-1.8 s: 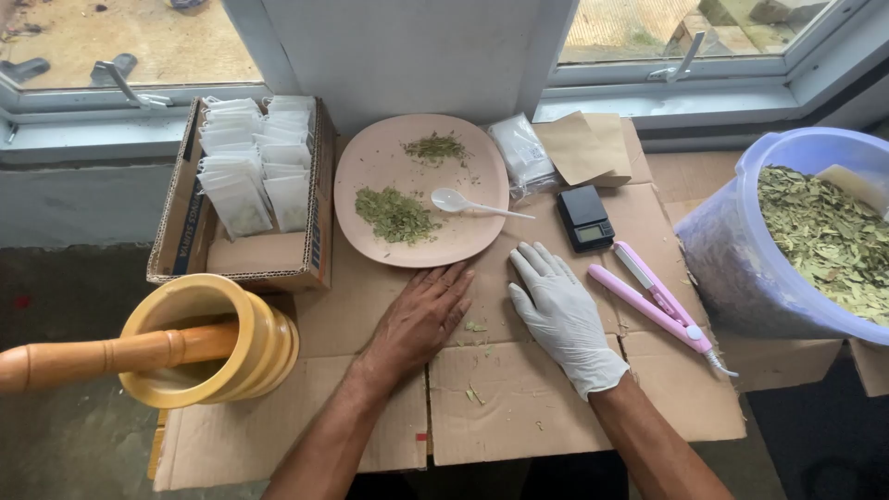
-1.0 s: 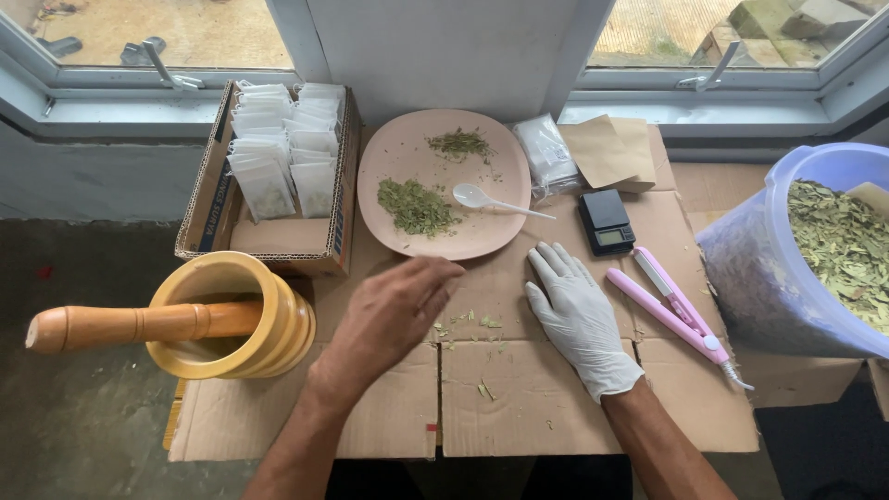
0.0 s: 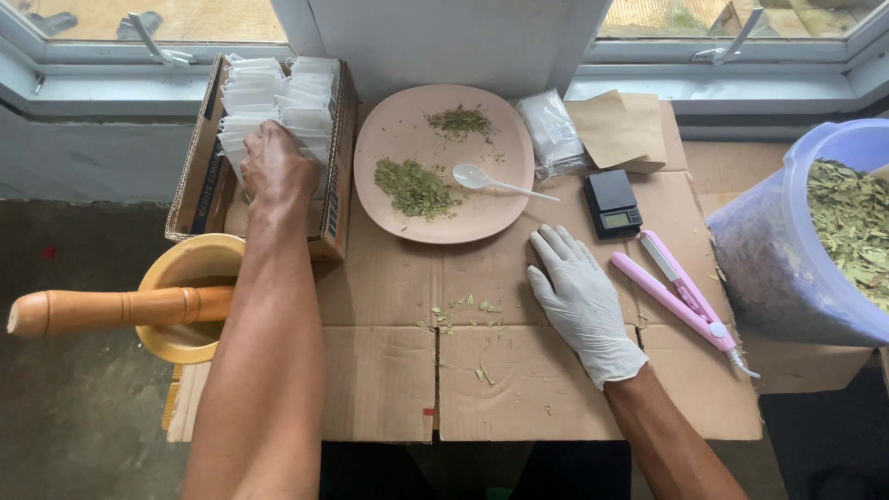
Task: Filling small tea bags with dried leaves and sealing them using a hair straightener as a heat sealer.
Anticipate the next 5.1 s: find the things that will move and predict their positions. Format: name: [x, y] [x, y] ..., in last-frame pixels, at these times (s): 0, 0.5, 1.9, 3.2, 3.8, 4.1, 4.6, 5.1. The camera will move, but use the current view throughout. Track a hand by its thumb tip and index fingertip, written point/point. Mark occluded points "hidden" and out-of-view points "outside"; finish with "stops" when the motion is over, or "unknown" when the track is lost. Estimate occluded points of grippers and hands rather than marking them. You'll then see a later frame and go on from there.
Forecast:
white filled tea bag: hidden hidden [494, 244] [494, 257] [515, 269] [512, 275] [514, 287] [511, 287]
pink hair straightener: [676, 292] [676, 292] [676, 292] [675, 285] [571, 285] [558, 280] stops
left hand: [301, 170]/[284, 147] [313, 169]/[304, 162] [502, 239]/[495, 221] [489, 254]/[500, 246] [507, 273]/[527, 272] [505, 273]/[527, 269] [507, 272]/[528, 258] [512, 273]/[525, 257]
right hand: [529, 268]/[532, 235] [528, 269]/[532, 235] [531, 269]/[534, 234] [663, 294]/[672, 267] [570, 312]/[565, 257] [552, 305]/[557, 259] [554, 292]/[562, 268] [543, 290]/[559, 262]

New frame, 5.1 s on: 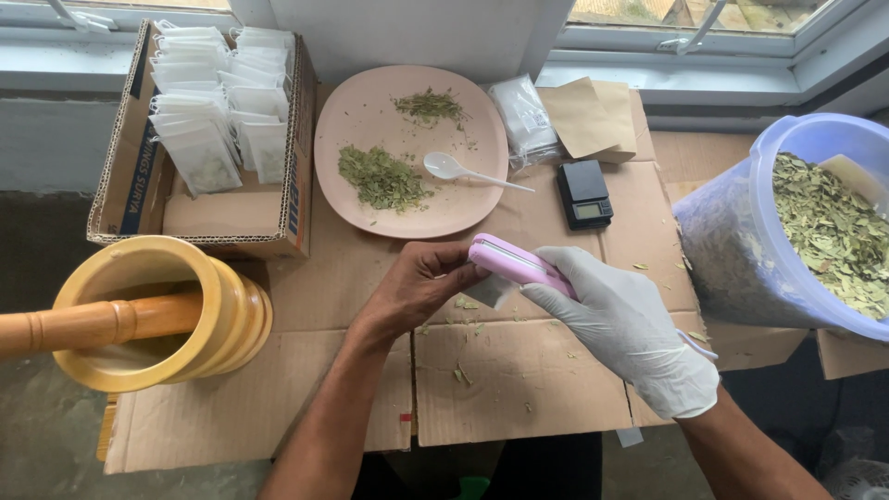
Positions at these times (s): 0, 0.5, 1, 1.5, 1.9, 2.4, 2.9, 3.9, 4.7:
white filled tea bag: [492, 286] [492, 284] [493, 285] [492, 284] [492, 285] [492, 284] [491, 284] [493, 286] [469, 248]
pink hair straightener: [535, 272] [536, 270] [535, 270] [537, 270] [537, 270] [536, 270] [537, 270] [542, 274] [672, 283]
left hand: [493, 272]/[506, 253] [496, 272]/[506, 254] [493, 273]/[506, 252] [492, 272]/[504, 252] [495, 272]/[506, 253] [494, 272]/[505, 253] [494, 271]/[507, 254] [500, 272]/[512, 254] [459, 248]/[474, 239]
right hand: [525, 288]/[539, 258] [526, 286]/[539, 256] [528, 285]/[539, 256] [527, 284]/[540, 256] [527, 285]/[538, 257] [527, 284]/[538, 256] [525, 283]/[536, 255] [529, 291]/[541, 256] [653, 290]/[654, 262]

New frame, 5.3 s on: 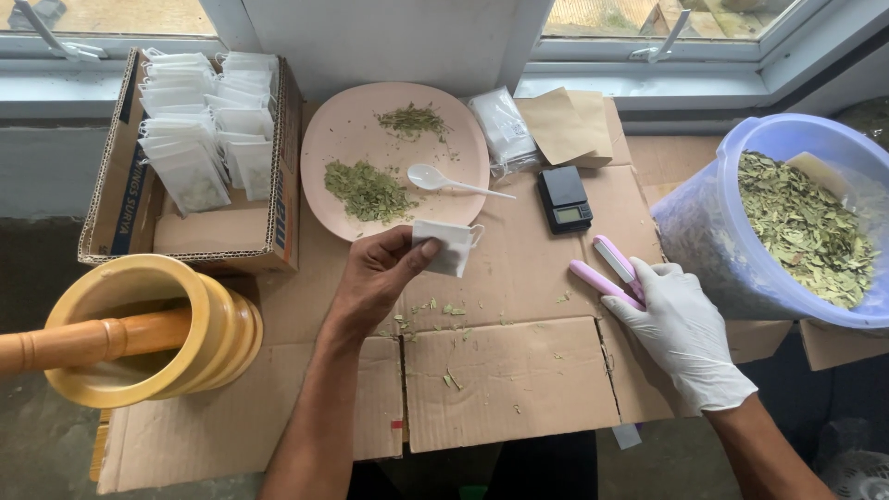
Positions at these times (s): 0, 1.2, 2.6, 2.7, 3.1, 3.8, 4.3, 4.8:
white filled tea bag: [443, 249] [443, 246] [464, 259] [469, 266] [474, 284] [469, 259] [470, 258] [548, 190]
brown paper pouch: [557, 128] [550, 122] [506, 209] [499, 216] [458, 242] [453, 233] [436, 213] [458, 245]
left hand: [433, 248]/[446, 239] [435, 244]/[442, 237] [456, 264]/[467, 250] [464, 270]/[472, 262] [464, 284]/[469, 279] [461, 268]/[470, 263] [460, 268]/[471, 257] [437, 253]/[416, 199]
right hand: [605, 300]/[629, 286] [580, 166]/[572, 151] [528, 209]/[534, 199] [512, 215]/[520, 208] [472, 260]/[482, 249] [473, 279]/[499, 247] [455, 258]/[495, 270] [568, 193]/[549, 137]

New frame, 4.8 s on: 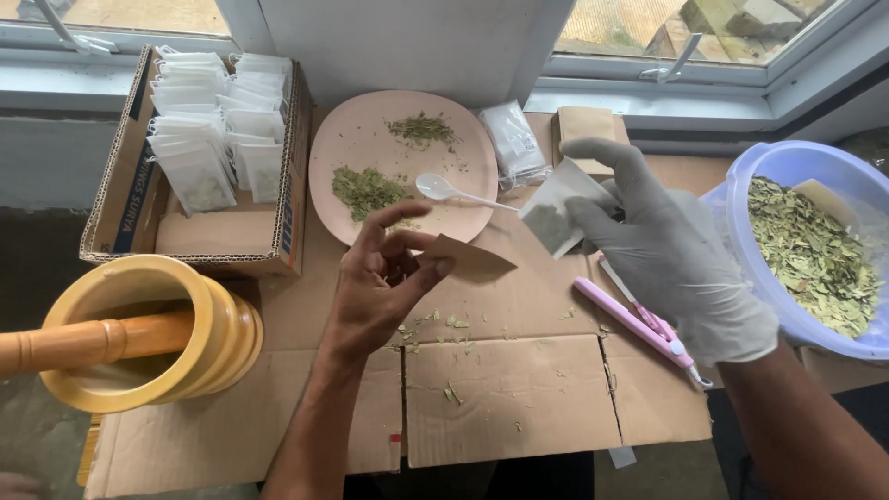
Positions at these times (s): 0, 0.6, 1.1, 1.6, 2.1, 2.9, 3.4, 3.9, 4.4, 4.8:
white filled tea bag: [563, 208] [505, 234] [497, 233] [500, 235] [504, 245] [545, 205] [520, 216] [504, 236] [504, 239] [492, 237]
brown paper pouch: [469, 260] [469, 280] [468, 267] [485, 266] [486, 281] [477, 267] [476, 260] stops
left hand: [447, 267]/[428, 211] [457, 263]/[453, 209] [469, 258]/[462, 229] [500, 298]/[505, 246] [502, 313]/[501, 257] [500, 295]/[469, 250] [503, 284]/[467, 241] [501, 280]/[460, 235] [495, 271]/[463, 233] [496, 278]/[457, 205]
right hand: [583, 213]/[566, 156] [511, 268]/[489, 254] [490, 264]/[486, 255] [486, 265]/[494, 261] [502, 260]/[492, 266] [543, 217]/[557, 203] [490, 227]/[526, 166] [492, 240]/[520, 245] [498, 244]/[495, 228] [485, 252]/[488, 259]

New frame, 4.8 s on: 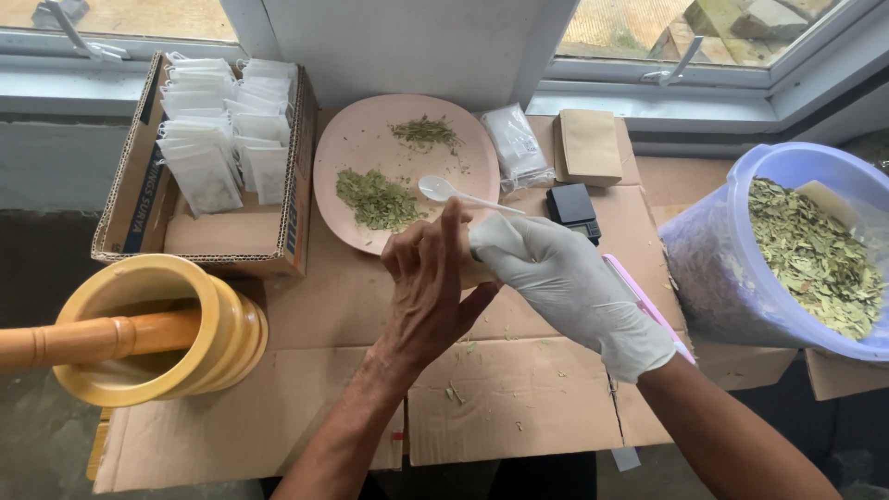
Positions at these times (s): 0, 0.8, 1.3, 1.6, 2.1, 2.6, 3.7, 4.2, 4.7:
white filled tea bag: [493, 237] [478, 261] [481, 258] hidden hidden hidden hidden hidden hidden
brown paper pouch: [471, 261] [472, 280] [468, 265] [466, 260] [463, 267] [473, 271] [486, 278] [472, 291] [478, 289]
left hand: [497, 278]/[458, 206] [486, 288]/[454, 209] [485, 281]/[459, 207] [483, 274]/[454, 202] [487, 283]/[461, 209] [477, 296]/[482, 243] [480, 284]/[498, 240] [482, 326]/[503, 246] [494, 317]/[520, 297]
right hand: [486, 252]/[489, 259] [480, 272]/[468, 252] [475, 274]/[458, 252] [482, 264]/[466, 239] [478, 275]/[468, 259] [492, 270]/[496, 263] [499, 288]/[488, 275] [505, 287]/[513, 301] [505, 293]/[502, 290]

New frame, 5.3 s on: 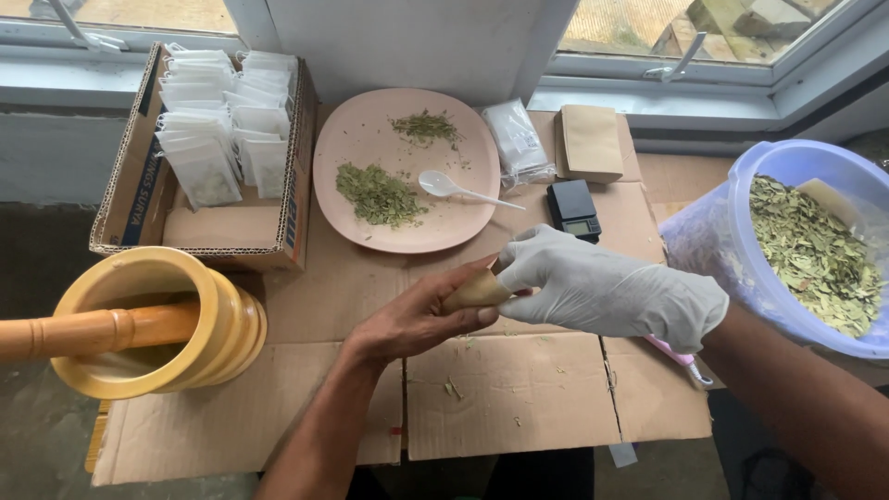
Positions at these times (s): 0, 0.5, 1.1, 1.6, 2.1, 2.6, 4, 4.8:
pink hair straightener: [671, 350] [671, 350] [671, 350] [671, 350] [671, 350] [671, 350] [671, 350] [641, 306]
brown paper pouch: [478, 290] [483, 300] [481, 289] [475, 290] [465, 292] [472, 296] [472, 275] [450, 276]
left hand: [495, 316]/[522, 263] [490, 300]/[518, 297] [480, 284]/[508, 234] [486, 301]/[518, 249] [479, 308]/[509, 274] [480, 308]/[516, 280] [470, 276]/[473, 306] [455, 269]/[468, 270]
right hand: [509, 301]/[544, 305] [507, 281]/[519, 303] [554, 263]/[539, 226] [522, 250]/[516, 252] [489, 276]/[519, 314] [494, 298]/[490, 285] [490, 281]/[479, 260] [618, 290]/[658, 232]

